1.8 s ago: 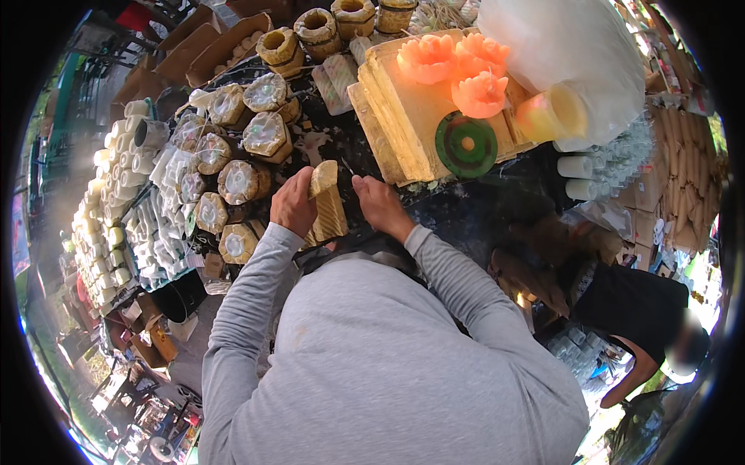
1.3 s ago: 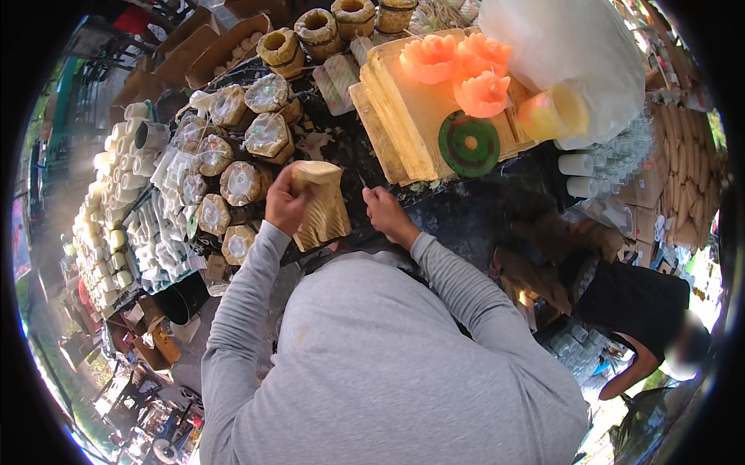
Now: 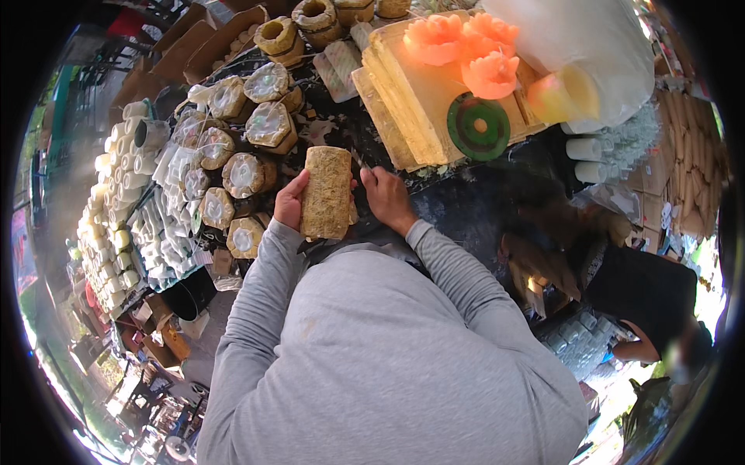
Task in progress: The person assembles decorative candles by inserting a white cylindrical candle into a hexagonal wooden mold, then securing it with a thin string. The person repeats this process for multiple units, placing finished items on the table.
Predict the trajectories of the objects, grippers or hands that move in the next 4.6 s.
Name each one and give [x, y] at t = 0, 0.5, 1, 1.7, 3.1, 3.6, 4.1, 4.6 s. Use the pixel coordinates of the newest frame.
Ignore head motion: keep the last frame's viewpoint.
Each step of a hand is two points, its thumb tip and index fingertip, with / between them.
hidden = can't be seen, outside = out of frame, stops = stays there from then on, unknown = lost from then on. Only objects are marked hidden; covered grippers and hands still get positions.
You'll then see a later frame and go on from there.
ribbed tan mold segment: [327, 192] [326, 164] [322, 164] [316, 166] [316, 169] [329, 174] [336, 193] [340, 190]
small metal scraper blade: [362, 164] [372, 171] [381, 177] [373, 174] [379, 181] [361, 174] [338, 165] [350, 165]
left hand: [305, 170]/[336, 165] [315, 154]/[329, 147] [310, 156]/[322, 148] [305, 159]/[316, 149] [318, 177]/[310, 154] [308, 160]/[337, 150] [342, 233]/[346, 184] [342, 234]/[350, 185]
right hand: [360, 171]/[368, 179] [343, 203]/[350, 192] [374, 178]/[374, 186] [371, 185]/[370, 194] [382, 185]/[373, 196] [365, 200]/[379, 207] [344, 168]/[370, 177] [357, 169]/[385, 178]

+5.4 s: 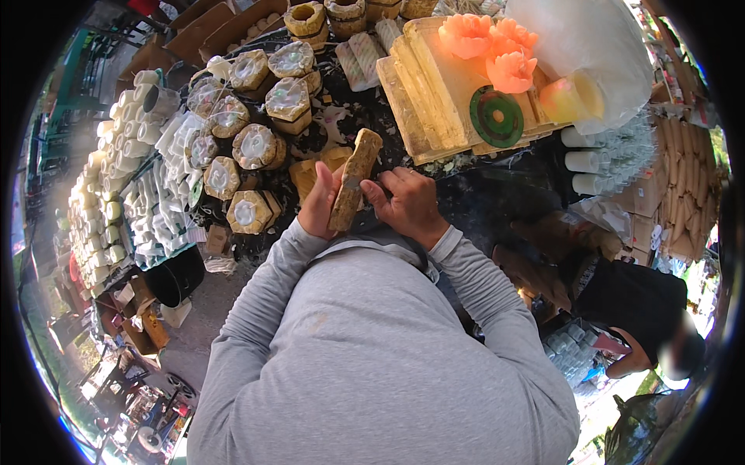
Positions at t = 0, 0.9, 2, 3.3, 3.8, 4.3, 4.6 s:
ribbed tan mold segment: [354, 180] [357, 179] [300, 223] [312, 183] [347, 149] [357, 173] [351, 164]
ribbed tan mold segment: [335, 158] [335, 158] [361, 172] [349, 169] [310, 195] [317, 198] [319, 198]
small metal scraper blade: [355, 183] [361, 204] hidden hidden hidden hidden hidden
left hand: [323, 168]/[367, 159] [330, 173]/[370, 167] [289, 225]/[295, 203] [280, 165]/[315, 154] [294, 170]/[332, 157] [291, 171]/[321, 159] [283, 164]/[329, 150]
right hand: [362, 183]/[387, 188] [375, 194]/[384, 198] [384, 188]/[387, 177] [361, 173]/[359, 150] [324, 183]/[325, 173] [351, 171]/[358, 151] [353, 169]/[360, 154]

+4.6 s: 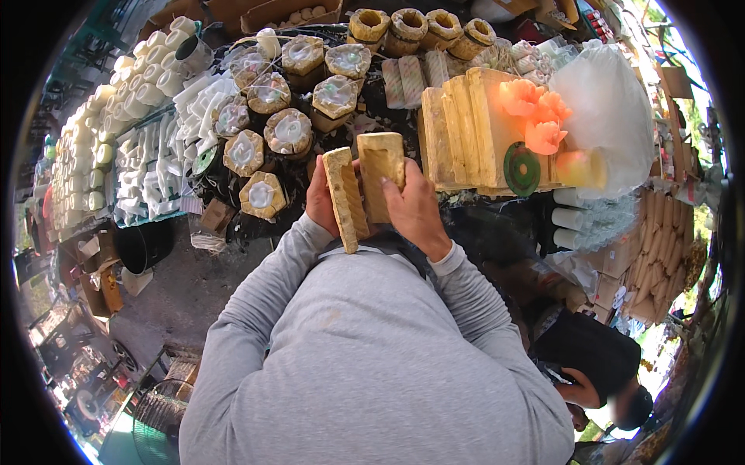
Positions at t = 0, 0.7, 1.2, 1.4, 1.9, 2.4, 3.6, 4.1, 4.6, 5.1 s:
ribbed tan mold segment: [381, 176] [279, 217] [261, 240] [268, 231] [302, 197] [324, 155] [337, 176] [334, 179] [336, 178] [340, 174]
ribbed tan mold segment: [345, 200] [256, 248] [247, 269] [250, 258] [282, 221] [320, 179] [330, 198] [326, 200] [327, 198] [331, 196]
ribbed tan mold segment: [326, 181] [326, 181] [339, 189] [349, 185] [380, 164] [335, 169] [346, 188] stops
left hand: [313, 157]/[362, 157] [214, 228]/[260, 194] [201, 265]/[235, 227] [206, 253]/[244, 215] [236, 207]/[271, 180] [297, 176]/[323, 164] [361, 208]/[320, 168] stops
right hand: [383, 181]/[391, 169] [354, 195]/[366, 188] [348, 184]/[336, 190] [373, 174]/[339, 188] [365, 178]/[357, 144] [323, 193]/[359, 148] [334, 206]/[344, 166] [381, 183]/[378, 161] [401, 178]/[409, 163] [384, 149]/[389, 136]

